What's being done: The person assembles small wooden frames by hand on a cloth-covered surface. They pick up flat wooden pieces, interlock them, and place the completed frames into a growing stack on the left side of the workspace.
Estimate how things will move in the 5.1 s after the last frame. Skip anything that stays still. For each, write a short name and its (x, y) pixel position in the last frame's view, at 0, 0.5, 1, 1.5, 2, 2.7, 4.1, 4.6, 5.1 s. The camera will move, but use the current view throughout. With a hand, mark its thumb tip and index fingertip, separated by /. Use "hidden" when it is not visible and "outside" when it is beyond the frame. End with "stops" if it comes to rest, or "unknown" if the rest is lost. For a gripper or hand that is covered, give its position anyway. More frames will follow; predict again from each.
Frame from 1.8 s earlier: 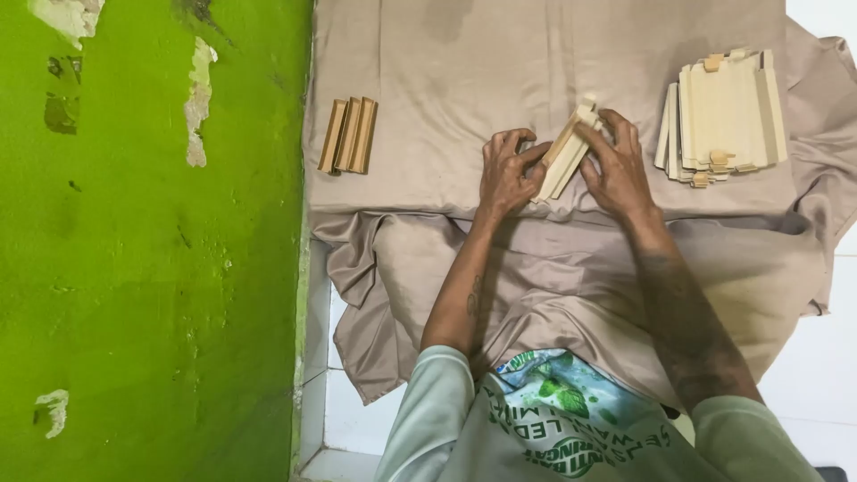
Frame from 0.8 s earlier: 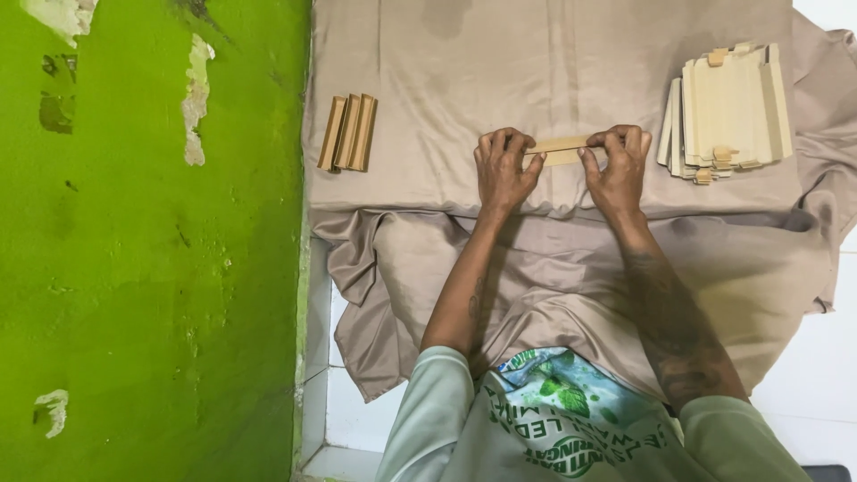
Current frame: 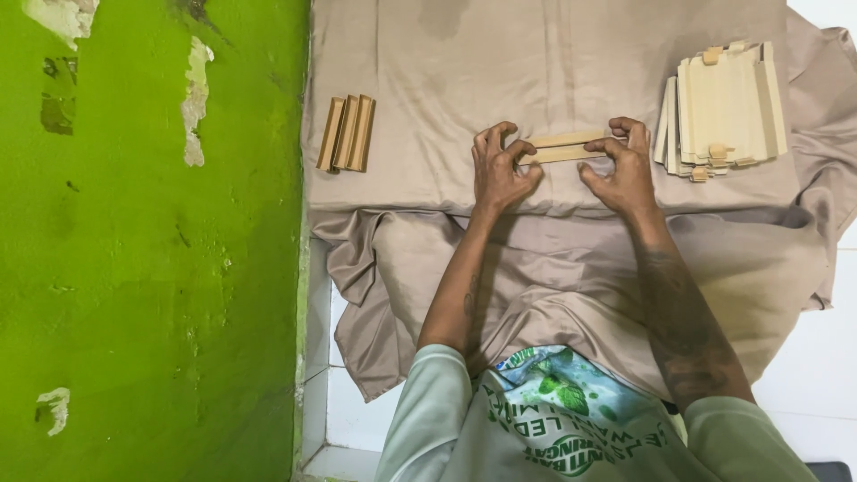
left hand: (536, 167)/(531, 157) (540, 157)/(526, 153) (527, 153)/(532, 142) (538, 156)/(542, 147) (542, 154)/(538, 153) (546, 155)/(548, 146) stops
right hand: (583, 167)/(587, 149) (572, 149)/(603, 142) (601, 143)/(613, 120) (583, 157)/(591, 135) (580, 156)/(580, 150) (602, 154)/(606, 145) (596, 148)/(602, 149) (575, 160)/(581, 151) (586, 167)/(588, 139)

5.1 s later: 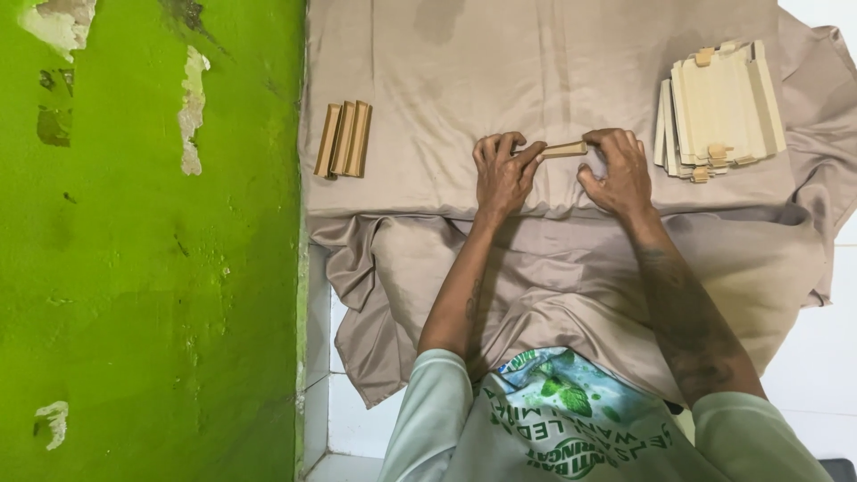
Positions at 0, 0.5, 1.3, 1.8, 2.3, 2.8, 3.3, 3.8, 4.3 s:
left hand: (542, 157)/(544, 146) (563, 172)/(531, 143) (535, 180)/(541, 160) (540, 180)/(540, 164) (548, 178)/(543, 162) (553, 173)/(543, 162) stops
right hand: (583, 168)/(585, 140) (550, 211)/(560, 181) (582, 154)/(587, 148) (579, 155)/(582, 149) (577, 156)/(578, 150) (591, 145)/(600, 114) (579, 146)/(588, 120) (572, 156)/(582, 135) (566, 164)/(563, 143)

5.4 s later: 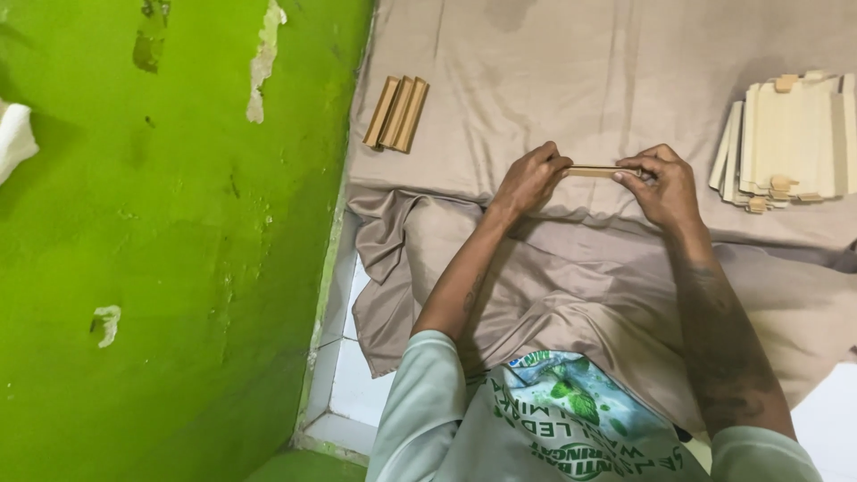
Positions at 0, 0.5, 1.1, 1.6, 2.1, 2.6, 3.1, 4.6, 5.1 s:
tan foldable frame piece: (595, 171) (444, 122) (421, 112) stops
tan foldable frame piece: (801, 135) (801, 135) (801, 135) (801, 135) (804, 133) (794, 137) (792, 137) (596, 154) (598, 146)
left hand: (570, 171)/(572, 166) (435, 143)/(433, 140) (432, 137)/(424, 125) (518, 179)/(491, 130) (564, 153)/(542, 117) (561, 151)/(545, 129) (576, 172)/(558, 129) (557, 177)/(550, 157) (556, 149)/(545, 154)
right hand: (613, 177)/(616, 160) (613, 172)/(626, 154) (611, 180)/(624, 160) (615, 202)/(634, 156) (744, 177)/(769, 162) (752, 177)/(759, 184) (760, 175)/(757, 171) (618, 180)/(626, 165) (627, 165)/(639, 160)

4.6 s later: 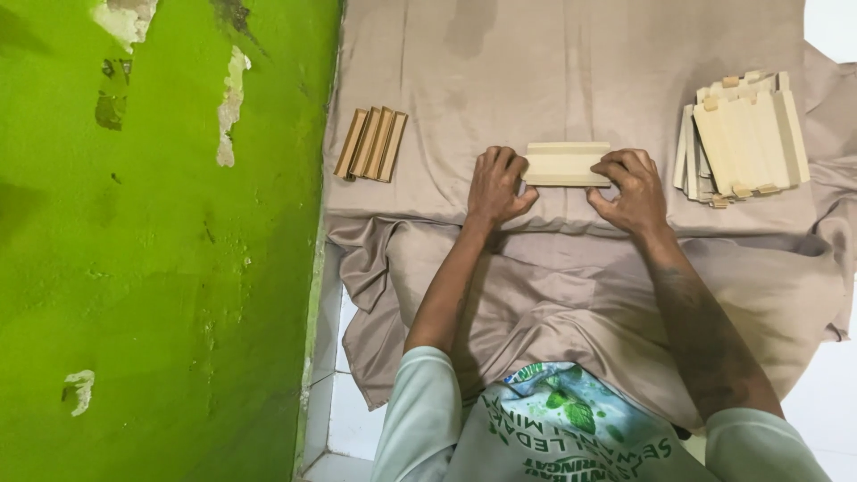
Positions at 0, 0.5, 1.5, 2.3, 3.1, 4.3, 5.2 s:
left hand: (532, 190)/(523, 172) (527, 164)/(517, 169) (523, 170)/(514, 150) (525, 176)/(514, 172) (527, 173)/(512, 175) (543, 184)/(549, 176) (532, 174)/(521, 175)
right hand: (590, 188)/(596, 173) (597, 172)/(607, 167) (583, 174)/(614, 137) (593, 180)/(604, 173) (594, 177)/(602, 172) (568, 193)/(562, 178) (590, 169)/(599, 171)

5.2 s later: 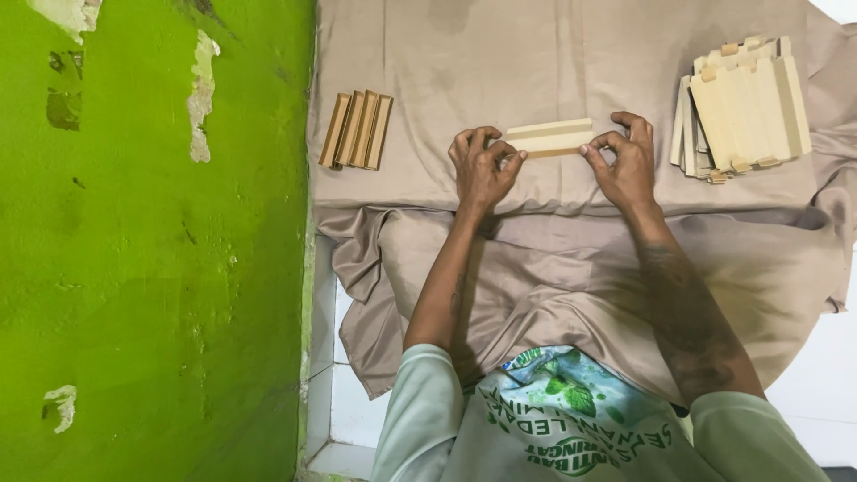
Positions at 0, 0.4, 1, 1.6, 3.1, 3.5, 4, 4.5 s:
left hand: (523, 156)/(512, 157) (531, 155)/(501, 139) (510, 154)/(497, 131) (533, 144)/(501, 149) (525, 149)/(514, 150) (530, 157)/(515, 148) (515, 152)/(517, 144) (518, 160)/(521, 154)
right hand: (583, 149)/(593, 150) (550, 154)/(594, 130) (586, 146)/(610, 117) (564, 181)/(558, 161) (578, 146)/(599, 138) (577, 152)/(604, 135) (589, 151)/(584, 151) (583, 150)/(583, 131)

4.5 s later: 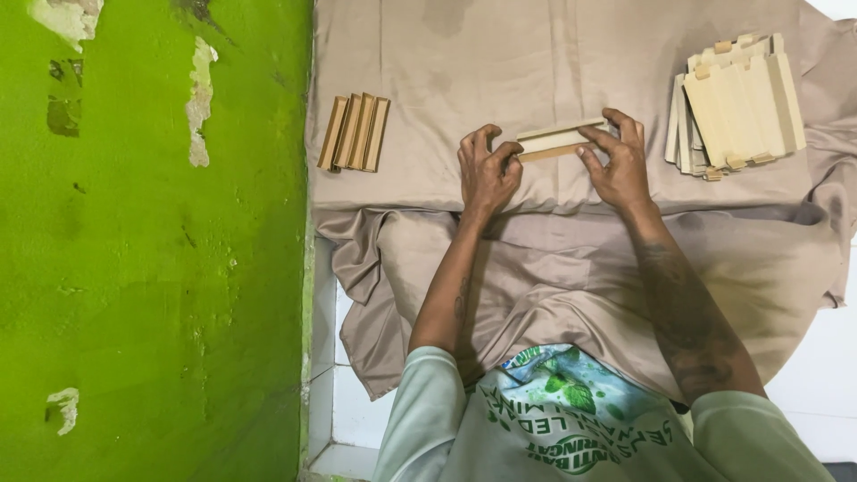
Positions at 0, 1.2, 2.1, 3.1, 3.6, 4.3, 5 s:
left hand: (515, 160)/(518, 155) (530, 154)/(514, 157) (519, 151)/(509, 135) (529, 156)/(513, 159) (527, 157)/(507, 155) (532, 154)/(503, 153) (508, 157)/(507, 134)
right hand: (580, 150)/(579, 131) (571, 152)/(590, 143) (583, 149)/(601, 122) (569, 163)/(586, 147) (571, 151)/(596, 134) (561, 150)/(604, 138) (590, 150)/(603, 142)

